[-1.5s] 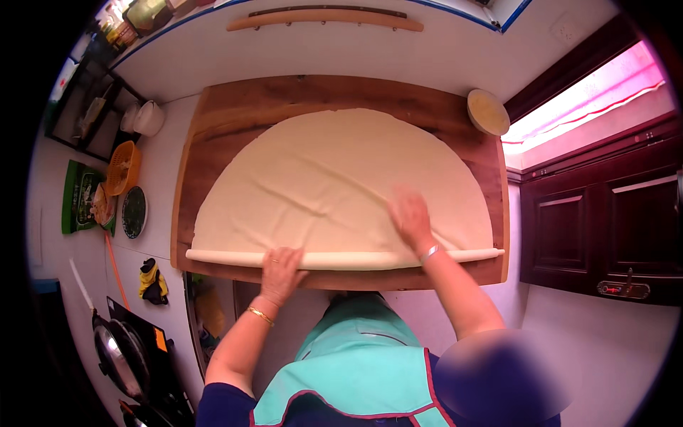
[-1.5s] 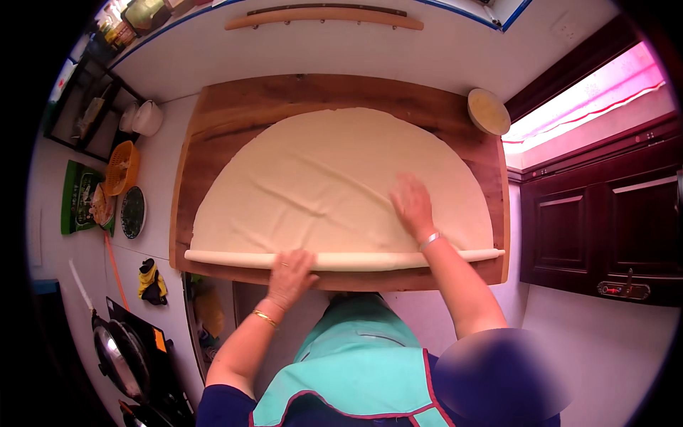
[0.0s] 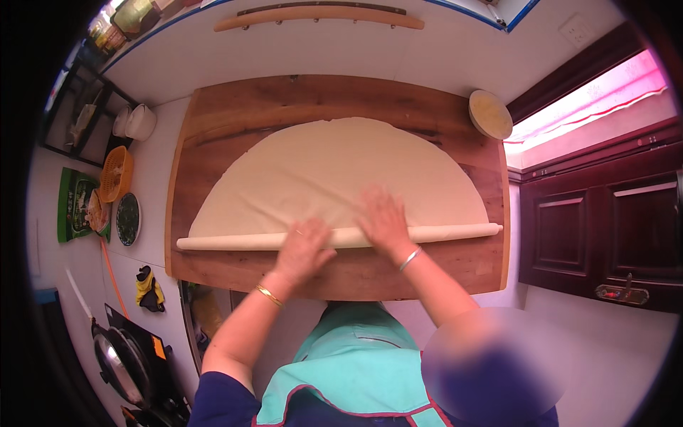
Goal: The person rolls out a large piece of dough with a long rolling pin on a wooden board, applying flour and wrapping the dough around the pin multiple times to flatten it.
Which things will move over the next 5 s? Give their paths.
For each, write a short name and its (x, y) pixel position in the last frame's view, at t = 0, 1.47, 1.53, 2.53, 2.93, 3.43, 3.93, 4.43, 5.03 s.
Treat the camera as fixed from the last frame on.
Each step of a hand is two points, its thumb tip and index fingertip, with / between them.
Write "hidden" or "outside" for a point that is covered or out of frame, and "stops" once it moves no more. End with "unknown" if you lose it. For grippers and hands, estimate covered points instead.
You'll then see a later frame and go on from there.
long wooden rolling pin: (341, 237) (326, 144) (326, 144) (336, 210) (343, 173) (347, 131) (339, 175) (330, 227) (341, 175)
large sheet of dough: (341, 187) (326, 140) (326, 141) (336, 210) (343, 173) (347, 131) (339, 175) (330, 227) (341, 175)
left hand: (328, 251)/(327, 226) (253, 143)/(249, 136) (250, 145)/(247, 142) (323, 201)/(326, 180) (286, 151)/(287, 139) (272, 102)/(270, 98) (262, 151)/(259, 154) (300, 211)/(298, 192) (295, 159)/(294, 143)
right hand: (354, 221)/(365, 190) (382, 129)/(388, 121) (385, 131)/(391, 126) (349, 204)/(362, 186) (399, 172)/(405, 161) (423, 128)/(426, 128) (418, 177)/(418, 184) (359, 223)/(368, 208) (384, 176)/(388, 164)

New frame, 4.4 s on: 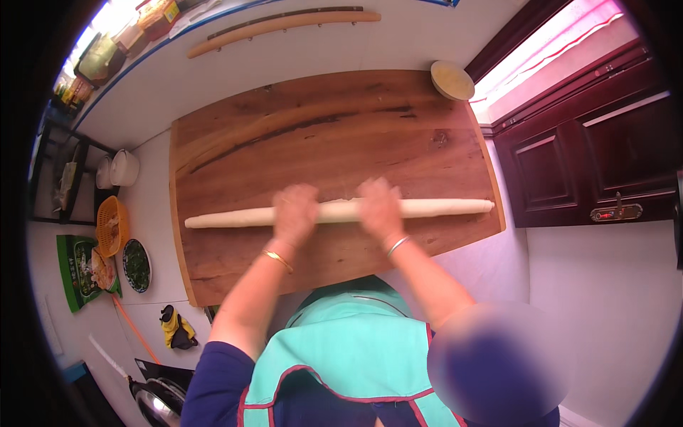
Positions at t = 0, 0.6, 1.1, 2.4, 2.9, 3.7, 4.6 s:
long wooden rolling pin: (339, 211) (337, 163) (332, 121) (344, 200) (336, 154) (340, 116) (344, 171)
large sheet of dough: (339, 211) (337, 163) (332, 121) (344, 200) (336, 154) (341, 109) (351, 126)
left hand: (308, 204)/(301, 188) (291, 159)/(286, 145) (239, 116)/(236, 108) (322, 199)/(320, 178) (278, 141)/(273, 127) (263, 121)/(261, 113) (308, 152)/(305, 137)
right hand: (365, 201)/(369, 186) (375, 155)/(376, 143) (402, 103)/(402, 99) (352, 199)/(358, 177) (386, 138)/(388, 132) (402, 118)/(408, 106) (381, 194)/(388, 170)

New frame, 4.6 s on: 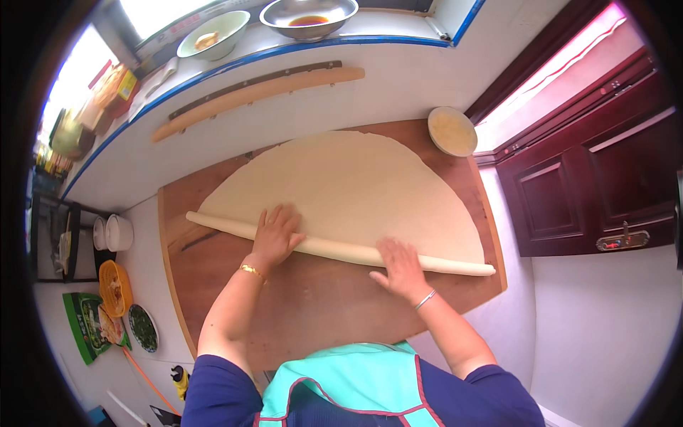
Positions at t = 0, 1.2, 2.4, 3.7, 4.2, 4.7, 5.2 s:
long wooden rolling pin: (337, 251) (338, 230) (277, 346) (384, 305) (382, 323) (370, 308) (373, 318)
large sheet of dough: (341, 201) (348, 195) (333, 263) (356, 246) (356, 255) (344, 234) (345, 240)
left hand: (298, 232)/(294, 216) (288, 219)/(297, 208) (270, 354)/(268, 347) (367, 301)/(359, 285) (371, 342)/(374, 322) (367, 304)/(361, 284) (373, 317)/(365, 296)
right hand: (377, 271)/(383, 245) (402, 254)/(397, 233) (336, 365)/(323, 356) (418, 293)/(414, 280) (386, 346)/(383, 320) (373, 311)/(371, 287) (377, 320)/(373, 298)

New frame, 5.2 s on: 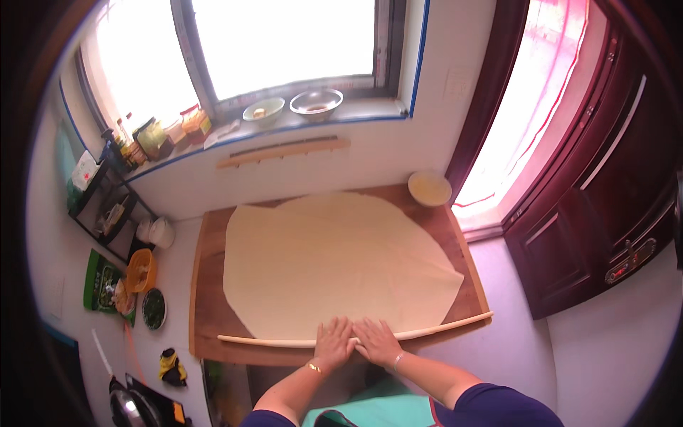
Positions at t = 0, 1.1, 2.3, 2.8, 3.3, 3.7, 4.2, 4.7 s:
long wooden rolling pin: (354, 342) (357, 317) (354, 339) (348, 340) (347, 326) (343, 302) (329, 343) (339, 326)
large sheet of dough: (337, 269) (343, 260) (335, 273) (338, 275) (332, 269) (330, 256) (323, 276) (325, 270)
left hand: (355, 341)/(350, 322) (292, 299)/(285, 287) (339, 350)/(335, 330) (340, 350)/(337, 330) (339, 317)/(335, 297) (327, 312)/(322, 291) (274, 341)/(269, 326) (291, 336)/(287, 321)
right hand: (358, 343)/(356, 322) (393, 295)/(398, 274) (430, 331)/(421, 320) (447, 323)/(443, 321) (425, 322)/(422, 310) (402, 311)/(401, 292) (369, 349)/(365, 334) (396, 330)/(394, 316)

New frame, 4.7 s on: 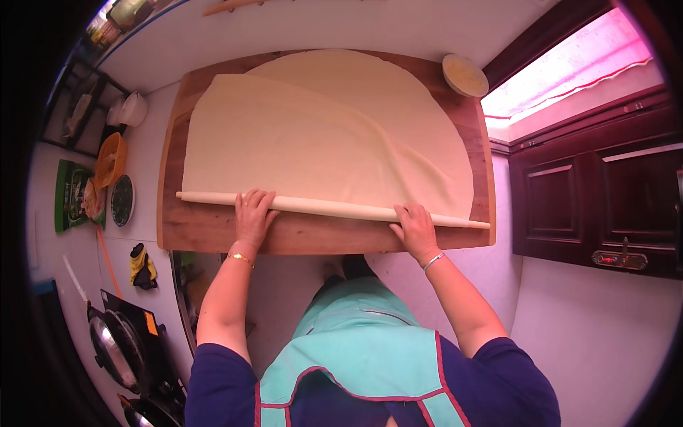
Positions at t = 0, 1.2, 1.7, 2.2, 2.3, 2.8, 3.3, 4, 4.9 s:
long wooden rolling pin: (333, 208) (326, 220) (334, 223) (341, 227) (345, 229) (350, 219) (344, 212) (334, 137) (319, 223)
large sheet of dough: (328, 137) (319, 149) (325, 152) (334, 156) (337, 158) (339, 149) (331, 152) (330, 112) (323, 207)
left hand: (275, 215)/(272, 196) (254, 205)/(246, 186) (285, 237)/(284, 217) (246, 173)/(228, 158) (246, 174)/(229, 158) (337, 236)/(344, 212) (320, 210)/(324, 188) (316, 141)/(308, 118) (304, 228)/(306, 204)
right hand: (397, 224)/(399, 208) (354, 231)/(352, 209) (370, 233)/(367, 210) (368, 238)/(360, 216) (372, 240)/(366, 217) (378, 121)/(387, 101) (374, 113)/(384, 94) (370, 129)/(377, 112) (336, 232)/(347, 209)

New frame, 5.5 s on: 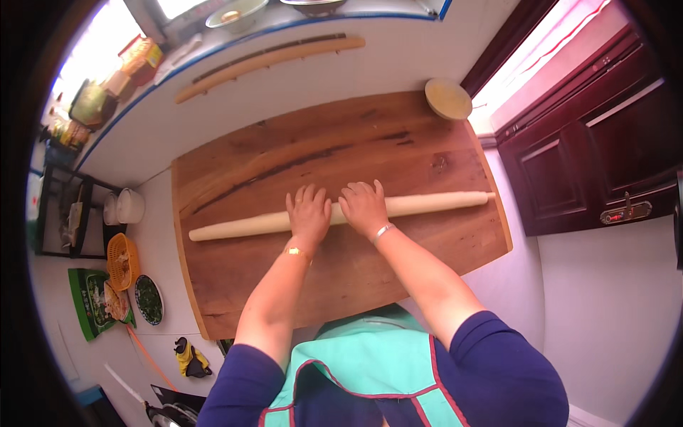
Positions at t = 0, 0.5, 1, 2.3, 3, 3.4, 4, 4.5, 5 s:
long wooden rolling pin: (339, 212) (334, 179) (328, 151) (341, 204) (334, 153) (356, 269) (353, 248) (335, 183) (332, 141)
large sheet of dough: (339, 212) (334, 179) (328, 150) (341, 204) (334, 153) (356, 269) (353, 248) (335, 183) (332, 140)
left hand: (328, 209)/(321, 195) (297, 177)/(291, 169) (267, 152)/(265, 157) (291, 200)/(287, 189) (257, 157)/(254, 158) (271, 273)/(268, 273) (339, 241)/(334, 234) (284, 179)/(281, 179) (264, 137)/(262, 132)
right hand: (343, 212)/(347, 201) (359, 167)/(363, 163) (373, 133)/(376, 136) (376, 190)/(376, 182) (397, 137)/(398, 141) (417, 245)/(420, 248) (342, 245)/(342, 234) (366, 164)/(370, 165) (383, 128)/(390, 119)

